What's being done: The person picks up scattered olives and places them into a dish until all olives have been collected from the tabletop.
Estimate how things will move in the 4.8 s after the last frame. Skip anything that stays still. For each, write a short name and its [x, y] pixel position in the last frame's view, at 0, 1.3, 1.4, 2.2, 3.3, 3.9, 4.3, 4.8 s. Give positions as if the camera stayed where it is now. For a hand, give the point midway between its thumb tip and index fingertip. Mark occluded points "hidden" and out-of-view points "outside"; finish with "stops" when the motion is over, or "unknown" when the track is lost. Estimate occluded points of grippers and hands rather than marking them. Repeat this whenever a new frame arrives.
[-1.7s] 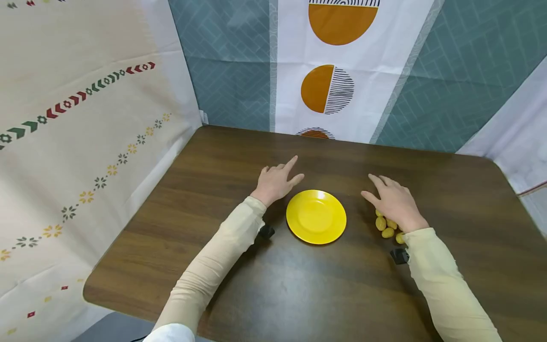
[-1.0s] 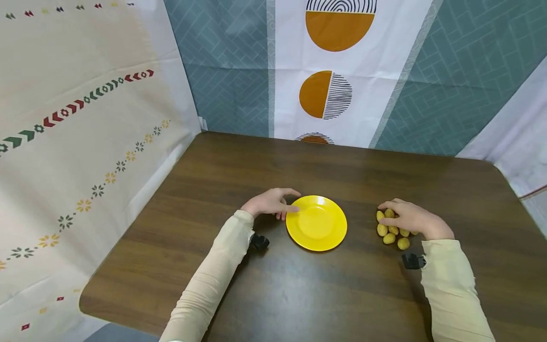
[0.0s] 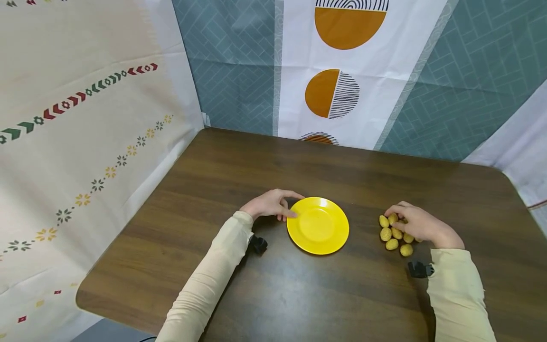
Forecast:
yellow-green olive: [393, 219] [393, 198] [393, 198] [387, 198] [357, 206] [342, 210] [329, 217] [323, 227]
right hand: [386, 223] [389, 200] [388, 201] [383, 201] [353, 210] [338, 214] [324, 221] [319, 232]

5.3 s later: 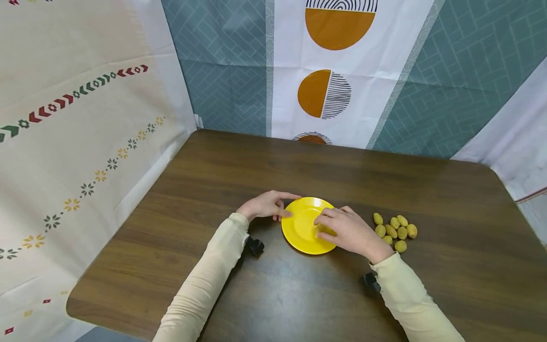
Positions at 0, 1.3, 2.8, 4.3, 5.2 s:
yellow-green olive: [378, 219] hidden [375, 223] [372, 213] [356, 212]
right hand: [315, 234] [351, 222] [369, 229] [367, 219] [352, 216]

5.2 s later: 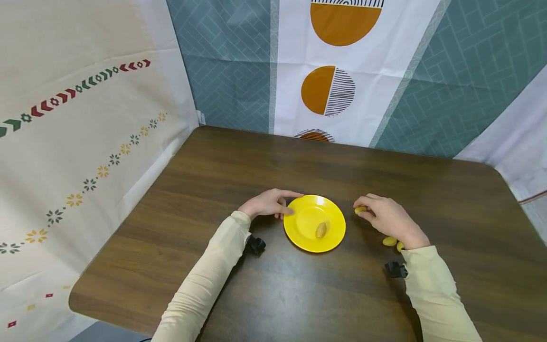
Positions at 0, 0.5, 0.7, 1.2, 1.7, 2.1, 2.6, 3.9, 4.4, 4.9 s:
yellow-green olive: [360, 210] [350, 210] [346, 211] [333, 211] [325, 221] [323, 224] [316, 214] stops
right hand: [356, 214] [344, 215] [340, 215] [330, 218] [321, 226] [318, 230] [319, 228] [350, 216] [367, 214] [379, 218]

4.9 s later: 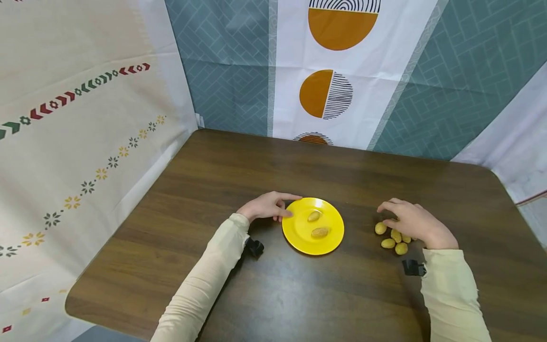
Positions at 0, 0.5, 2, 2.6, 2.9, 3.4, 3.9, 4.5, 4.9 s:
yellow-green olive: hidden hidden [403, 218] [398, 201] [395, 200] [384, 198] [365, 201] [338, 212] [335, 221]
right hand: [377, 220] [384, 224] [398, 222] [393, 205] [390, 203] [379, 202] [360, 206] [335, 219] [331, 227]

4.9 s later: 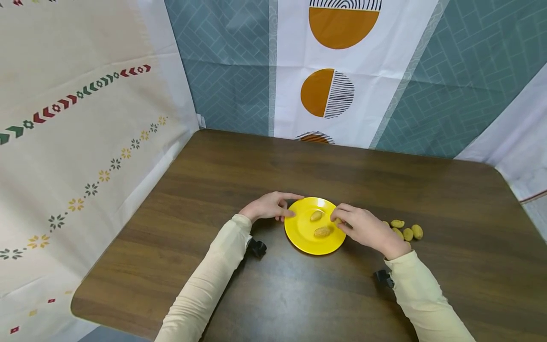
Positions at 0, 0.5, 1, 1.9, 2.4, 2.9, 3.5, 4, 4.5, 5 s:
yellow-green olive: [385, 224] hidden hidden [383, 228] [383, 227] [381, 225] [379, 214] [376, 204] [374, 202] [367, 205]
right hand: [333, 227] [335, 227] [357, 224] [380, 233] [379, 233] [378, 231] [375, 219] [373, 210] [371, 207] [365, 209]

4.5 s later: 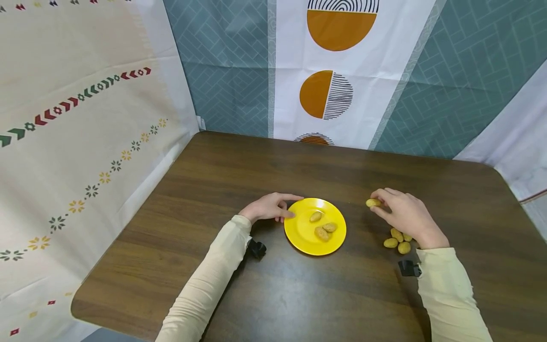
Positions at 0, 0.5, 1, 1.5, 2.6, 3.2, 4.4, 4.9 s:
yellow-green olive: [373, 202] [366, 205] [360, 205] [355, 206] [342, 214] [336, 218] [327, 216] [327, 216]
right hand: [370, 207] [364, 210] [357, 211] [353, 210] [341, 219] [336, 224] [348, 227] [369, 231]

